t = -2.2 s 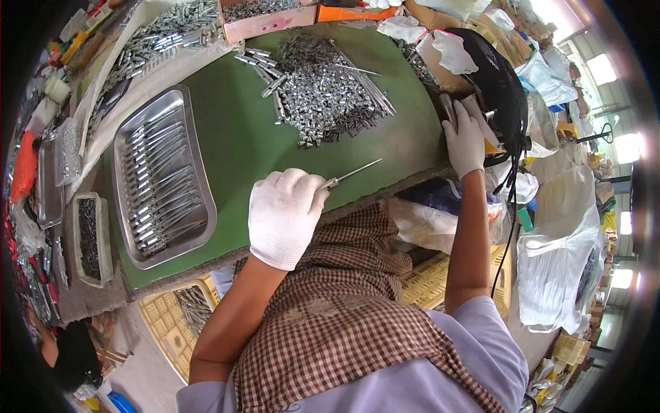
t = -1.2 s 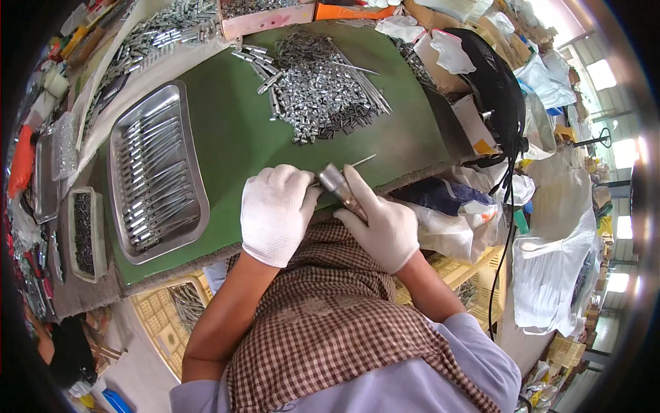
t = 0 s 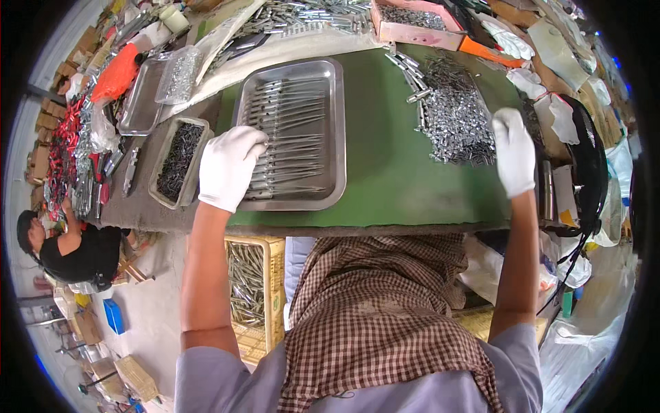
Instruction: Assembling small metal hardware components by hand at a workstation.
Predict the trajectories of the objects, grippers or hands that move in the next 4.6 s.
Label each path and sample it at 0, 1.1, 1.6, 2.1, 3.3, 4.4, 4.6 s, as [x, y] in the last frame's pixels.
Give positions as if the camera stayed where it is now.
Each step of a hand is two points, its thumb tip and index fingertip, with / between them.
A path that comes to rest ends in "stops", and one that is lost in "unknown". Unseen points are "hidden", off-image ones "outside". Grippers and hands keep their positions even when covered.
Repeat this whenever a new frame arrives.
thick steel hammering bar: [549, 190] [549, 190] [549, 190] [549, 190] [549, 190] [501, 207] [546, 190]
thin metal rod: hidden [465, 181] [453, 200] [458, 196] hidden [465, 196] [464, 198]
left hand: [258, 147]/[260, 141] [422, 176]/[427, 171] [428, 203]/[429, 197] [427, 204]/[430, 196] [427, 205]/[429, 198] [430, 206]/[434, 196] [435, 206]/[440, 199]
right hand: [499, 123]/[498, 118] [476, 190]/[479, 184] [464, 204]/[464, 197] [469, 181]/[469, 174] [444, 202]/[449, 198] [485, 220]/[513, 192] [537, 196]/[551, 188]

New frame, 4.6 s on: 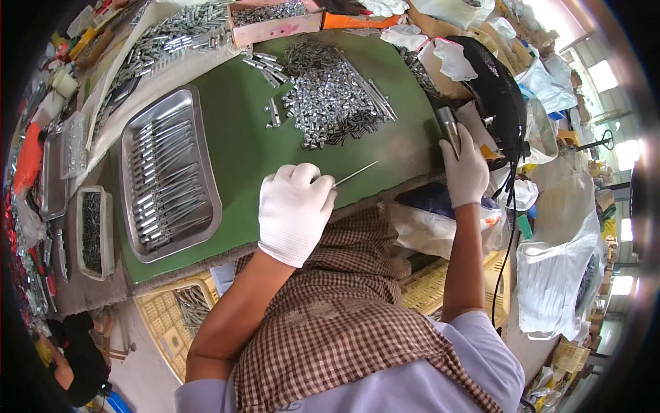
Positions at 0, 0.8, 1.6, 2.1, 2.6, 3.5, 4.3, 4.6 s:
thin metal rod: [355, 173] [171, 166] hidden hidden hidden hidden hidden hidden
thin metal rod: hidden [383, 73] [377, 134] [345, 181] [346, 180] [340, 182] [356, 173] [356, 173]
slotted metal barrel: [274, 113] [274, 113] [305, 155] [324, 184] stops
left hand: [328, 193]/[329, 184] [147, 183]/[147, 177] [281, 117]/[289, 108] [318, 191]/[318, 186] [316, 196]/[316, 190] [318, 197]/[316, 187] [318, 195]/[314, 188] [316, 192]/[314, 186]
right hand: [443, 141]/[456, 128] [387, 85]/[391, 81] [387, 146]/[387, 134] [359, 181]/[356, 175] [357, 179]/[354, 173] [352, 178]/[341, 172] [445, 138]/[453, 112] [453, 133]/[464, 112]

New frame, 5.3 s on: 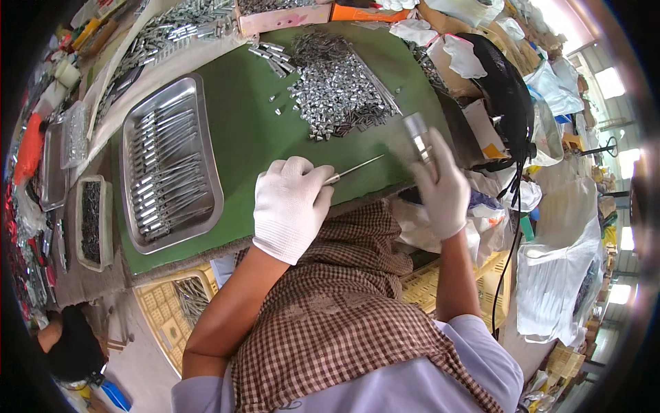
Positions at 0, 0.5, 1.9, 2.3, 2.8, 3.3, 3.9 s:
thick steel hammering bar: [422, 145] [464, 125] stops
thin metal rod: [361, 165] [345, 180] hidden hidden hidden hidden hidden
slotted metal barrel: [331, 180] [312, 183] hidden hidden hidden hidden hidden
left hand: [326, 189]/[327, 178] [301, 184]/[301, 175] [272, 85]/[275, 75] [323, 183]/[324, 160] [322, 183]/[323, 172] stops
right hand: [413, 165]/[433, 132] [394, 92]/[396, 90] [374, 177]/[366, 167] [364, 169]/[359, 162] [366, 168]/[363, 162] [354, 135]/[354, 132] [360, 158]/[355, 154]

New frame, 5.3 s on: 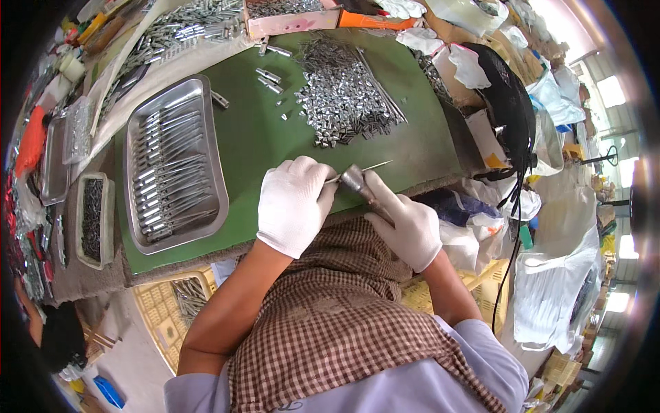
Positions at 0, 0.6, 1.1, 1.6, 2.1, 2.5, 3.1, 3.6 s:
thick steel hammering bar: [364, 191] [461, 137] [474, 138] stops
slotted metal barrel: [333, 180] [347, 180] hidden hidden hidden hidden hidden hidden
thin metal rod: hidden hidden hidden [410, 139] [393, 136] [372, 173] [371, 176] [378, 170]
slotted metal barrel: [220, 99] [220, 99] [220, 99] [220, 99] [293, 119] [347, 179] stops
left hand: [329, 185]/[329, 180] [339, 185]/[341, 178] [183, 160]/[179, 154] [167, 134]/[170, 132] [278, 126]/[278, 120] [336, 185]/[339, 172] [335, 190]/[333, 182] [335, 189]/[334, 183]
right hand: [380, 224]/[373, 178] [455, 151]/[470, 131] [405, 102]/[410, 101] [415, 147]/[416, 134] [404, 152]/[405, 140] [395, 178]/[390, 169] [388, 176]/[387, 170] [407, 139]/[407, 134]

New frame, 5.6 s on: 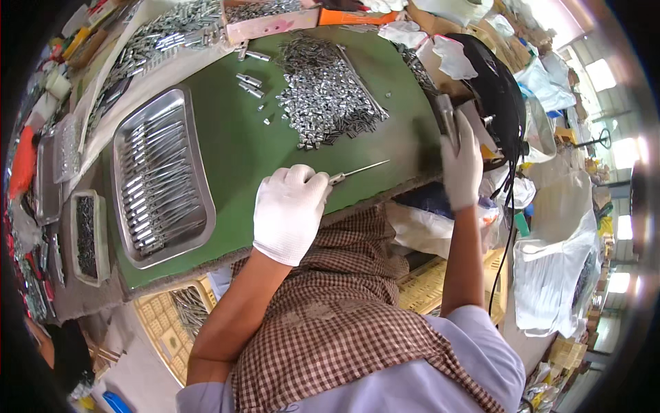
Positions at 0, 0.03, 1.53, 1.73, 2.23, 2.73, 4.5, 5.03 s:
thin metal rod: [367, 167] [368, 168] [164, 155] [165, 152] hidden hidden hidden hidden
thin metal rod: hidden hidden hidden [394, 79] [361, 191] [353, 160] [360, 169] [345, 177]
left hand: [322, 187]/[322, 181] [323, 188]/[323, 182] [143, 170]/[140, 162] [137, 167]/[139, 162] [251, 90]/[259, 83] [315, 193]/[320, 182] stops
right hand: [444, 140]/[460, 114] [435, 150]/[452, 120] [383, 96]/[390, 96] [403, 97]/[407, 93] [381, 177]/[379, 170] [361, 171]/[359, 163] [377, 131]/[378, 126] [346, 179]/[340, 168]

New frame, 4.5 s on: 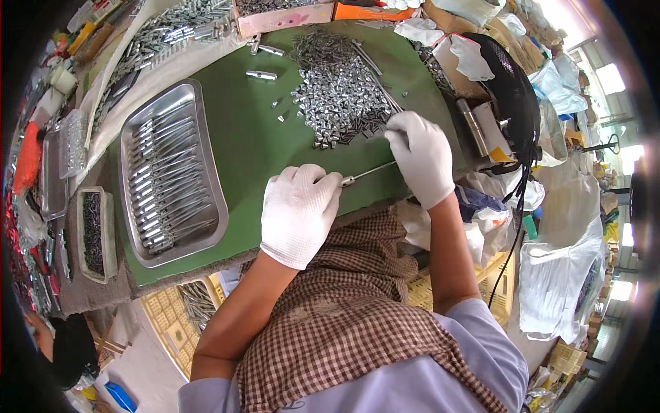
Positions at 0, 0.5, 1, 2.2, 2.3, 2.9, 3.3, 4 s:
thick steel hammering bar: [472, 128] [472, 128] [472, 128] [470, 136] [471, 137] [476, 144] stops
thin metal rod: [374, 169] [360, 178] [376, 168] [375, 169] [374, 171] [174, 147] hidden hidden
thin metal rod: hidden hidden hidden hidden hidden hidden [391, 64] [359, 178]
slotted metal barrel: [262, 74] [262, 74] [262, 74] [262, 74] [262, 74] [262, 74] [262, 74] [291, 100]
left hand: [332, 189]/[337, 181] [333, 190]/[337, 181] [331, 189]/[336, 181] [343, 188]/[345, 176] [346, 187]/[346, 177] [153, 163]/[151, 151] [143, 158]/[149, 151] [278, 107]/[275, 103]
right hand: [392, 131]/[393, 126] [360, 179]/[355, 168] [433, 140]/[442, 120] [462, 143]/[476, 124] [449, 133]/[461, 114] [377, 61]/[383, 59] [399, 82]/[402, 74] [379, 181]/[376, 174]

